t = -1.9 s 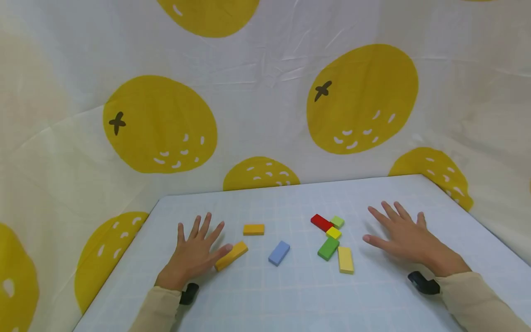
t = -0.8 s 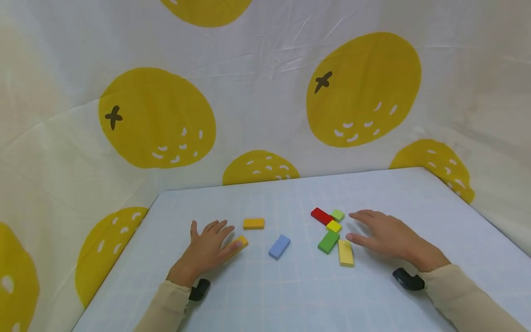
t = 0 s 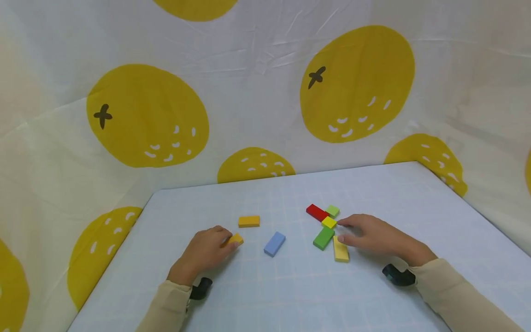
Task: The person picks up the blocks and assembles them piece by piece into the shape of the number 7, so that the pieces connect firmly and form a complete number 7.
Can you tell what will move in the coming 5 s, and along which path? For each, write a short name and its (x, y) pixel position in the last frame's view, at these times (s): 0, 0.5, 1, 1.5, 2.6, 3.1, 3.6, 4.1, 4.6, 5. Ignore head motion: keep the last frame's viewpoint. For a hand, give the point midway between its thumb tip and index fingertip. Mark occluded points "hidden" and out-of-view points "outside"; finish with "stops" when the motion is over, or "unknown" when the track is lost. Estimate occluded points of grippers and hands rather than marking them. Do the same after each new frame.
long orange block: (231, 243) (231, 243) (231, 243) (231, 244) (231, 243) (232, 244) (235, 245) (238, 254) (240, 255) (242, 257)
left hand: (232, 243) (232, 244) (232, 245) (232, 245) (232, 244) (234, 244) (238, 244) (242, 247) stops
right hand: (338, 234) (339, 242) (339, 243) (339, 235) (330, 214) (313, 210) (296, 213) (285, 228) (282, 235) (282, 237)

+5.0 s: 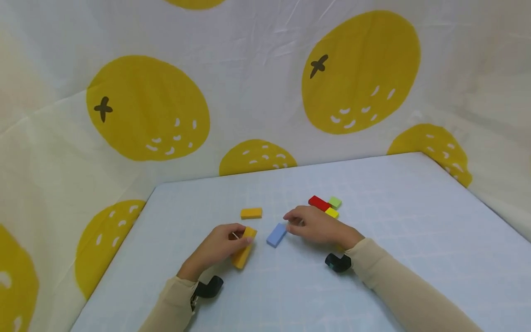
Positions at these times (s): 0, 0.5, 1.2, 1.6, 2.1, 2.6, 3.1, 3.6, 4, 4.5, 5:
long orange block: (245, 248) (246, 251) (249, 256) (252, 257) (252, 258) (252, 258) (255, 261) (258, 264) (259, 265) stops
left hand: (248, 239) (251, 241) (256, 247) (258, 249) (259, 249) (260, 248) (262, 253) (265, 254) stops
right hand: (284, 228) (282, 230) (274, 237) (273, 240) (274, 239) stops

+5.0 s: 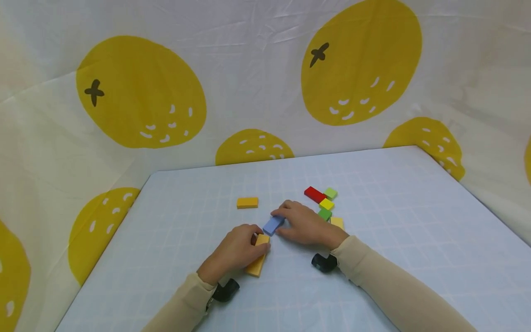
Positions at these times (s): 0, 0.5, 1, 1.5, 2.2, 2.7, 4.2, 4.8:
left hand: (265, 243) (266, 243) (265, 241) (261, 242) (261, 244) (261, 243) (254, 233) (254, 233)

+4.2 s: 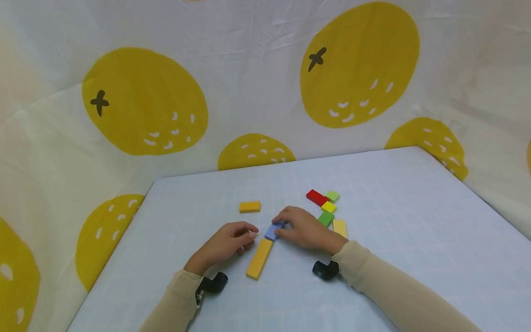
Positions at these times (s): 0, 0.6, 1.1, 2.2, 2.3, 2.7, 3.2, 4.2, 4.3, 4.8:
left hand: (256, 237) (256, 237) (251, 227) (238, 200) (236, 201) (241, 204) (245, 207) stops
right hand: (273, 231) (273, 230) (273, 230) (272, 231) (272, 231) (271, 232) (271, 232) (283, 222) (287, 220) (316, 213)

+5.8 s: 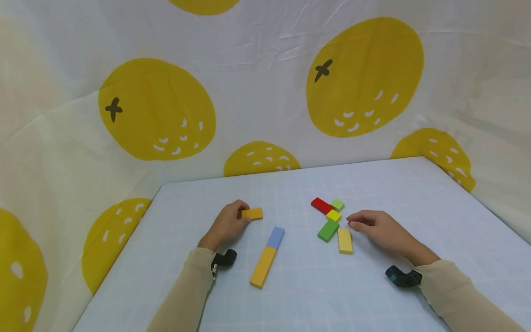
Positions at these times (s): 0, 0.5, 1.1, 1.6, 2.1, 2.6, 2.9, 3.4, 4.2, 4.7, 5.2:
short orange block: (252, 214) (252, 214) (252, 215) (255, 208) (256, 207) (255, 208) (254, 207) (250, 204) (256, 205) (259, 209) (264, 208)
left hand: (248, 216) (249, 215) (249, 216) (252, 211) (252, 211) (252, 210) (251, 208) (247, 202) (252, 203) (257, 205) (263, 206)
right hand: (349, 224) (347, 230) (344, 234) (344, 234) (344, 234) (344, 234) (344, 234) (344, 233) (344, 234) stops

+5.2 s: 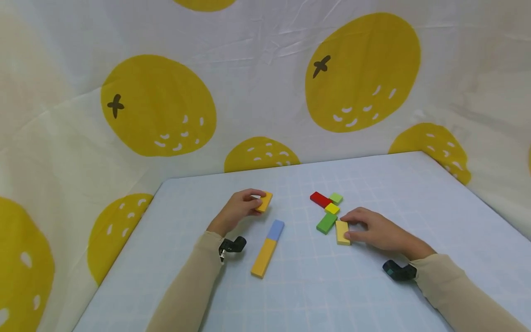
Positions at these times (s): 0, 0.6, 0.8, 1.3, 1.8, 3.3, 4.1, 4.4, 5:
short orange block: (264, 202) (271, 200) (274, 200) (279, 200) (279, 201) (284, 208) stops
left hand: (263, 200) (270, 199) (273, 199) (277, 195) (278, 197) (283, 204) stops

